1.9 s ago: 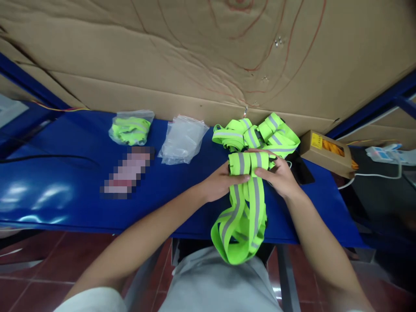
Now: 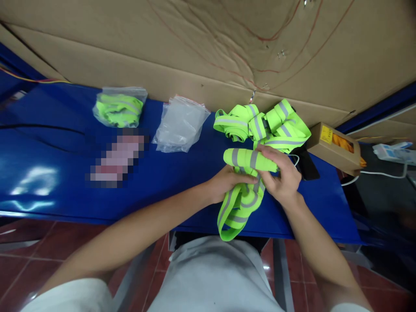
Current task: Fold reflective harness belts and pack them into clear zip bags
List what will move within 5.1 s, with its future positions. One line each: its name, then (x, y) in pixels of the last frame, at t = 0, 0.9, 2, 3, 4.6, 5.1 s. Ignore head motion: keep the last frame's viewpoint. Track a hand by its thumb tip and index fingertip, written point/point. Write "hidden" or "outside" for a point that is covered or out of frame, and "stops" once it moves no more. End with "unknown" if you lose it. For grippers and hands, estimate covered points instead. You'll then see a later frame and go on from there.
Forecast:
neon green reflective harness belt: (245, 178) (246, 167) (249, 166) (250, 163) (244, 160) (253, 169)
right hand: (256, 171)/(257, 154) (272, 153)/(262, 143) (260, 157)/(263, 140) (254, 167)/(258, 145) (258, 164)/(253, 152) (271, 177)/(263, 132)

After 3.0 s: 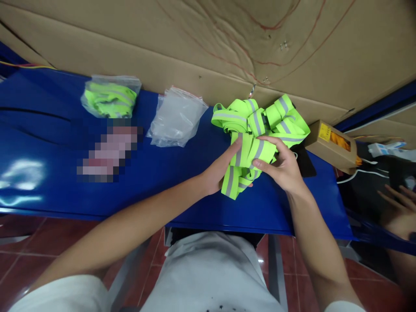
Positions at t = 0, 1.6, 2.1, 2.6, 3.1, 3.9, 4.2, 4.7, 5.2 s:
neon green reflective harness belt: (248, 159) (242, 155) (251, 165) (256, 148) (271, 137) (273, 137) (272, 138) (263, 143) (256, 159)
clear zip bag: (177, 117) (177, 117) (177, 117) (177, 117) (198, 127) (234, 150) (213, 160) (213, 159) (205, 159)
left hand: (243, 138)/(257, 154) (246, 157)/(247, 147) (254, 180)/(266, 145) (230, 123)/(229, 98) (199, 153)/(204, 112) (240, 171)/(244, 126) (241, 188)/(248, 164) (241, 170)/(240, 157) (240, 184)/(246, 147)
right hand: (252, 163)/(257, 140) (256, 160)/(252, 147) (270, 173)/(263, 127) (267, 151)/(261, 130) (278, 141)/(280, 127) (282, 141)/(285, 127) (282, 137)/(286, 127) (270, 144)/(273, 132) (252, 159)/(254, 144)

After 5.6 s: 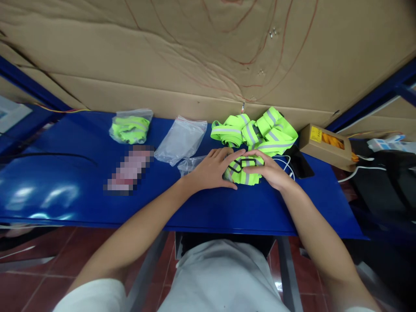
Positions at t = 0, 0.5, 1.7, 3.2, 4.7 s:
neon green reflective harness belt: (247, 170) (247, 171) (242, 173) (229, 192) (222, 210)
clear zip bag: (200, 168) (203, 171) (215, 201) (224, 190) (224, 206)
left hand: (236, 189)/(243, 152) (241, 191)/(246, 151) (241, 193)/(248, 174) (242, 185)/(242, 152) (248, 193)/(245, 194)
right hand: (243, 170)/(243, 157) (240, 174)/(240, 160) (240, 172)/(244, 153) (241, 175)/(246, 165) (236, 178)/(237, 174)

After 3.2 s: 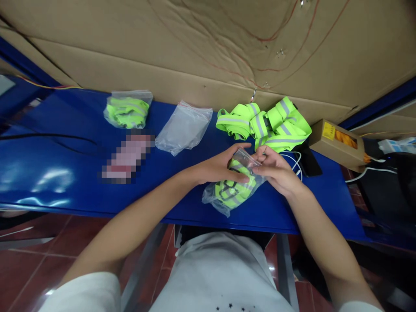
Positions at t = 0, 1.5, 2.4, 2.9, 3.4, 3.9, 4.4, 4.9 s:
neon green reflective harness belt: (235, 187) (227, 205) (224, 178) (221, 173) (222, 178) (225, 182) stops
clear zip bag: (233, 185) (232, 203) (226, 174) (223, 169) (225, 173) (227, 178) stops
left hand: (251, 181)/(251, 144) (257, 190)/(253, 190) (241, 142)/(240, 151) (229, 131)/(233, 142) (237, 136)/(238, 146) (243, 151)/(241, 156) (244, 154)/(244, 157) (243, 147)/(242, 158)
right hand: (250, 170)/(255, 160) (244, 172)/(244, 168) (249, 164)/(251, 164) (250, 161)/(251, 162) (249, 158)/(250, 161) (246, 161)/(246, 160) (244, 161)/(245, 161) (246, 159)/(248, 164)

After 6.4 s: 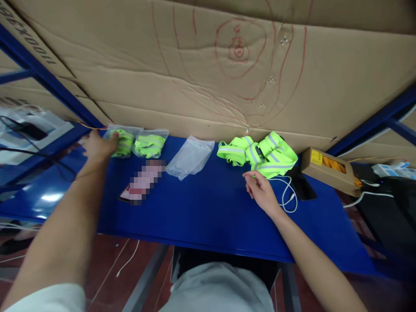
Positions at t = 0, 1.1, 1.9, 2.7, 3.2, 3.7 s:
neon green reflective harness belt: (239, 151) (239, 151) (236, 163) (233, 172) (230, 184) (229, 211)
clear zip bag: (190, 158) (201, 149) (192, 156) stops
left hand: (127, 124)/(116, 120) (213, 163)/(217, 150) (230, 175)/(218, 143) (224, 161)/(221, 166) (215, 149)/(220, 158) (233, 188)/(238, 173)
right hand: (246, 175)/(243, 177) (244, 179)/(241, 175) (246, 150)/(241, 149) (239, 178)/(240, 158) (240, 176)/(241, 180) unknown

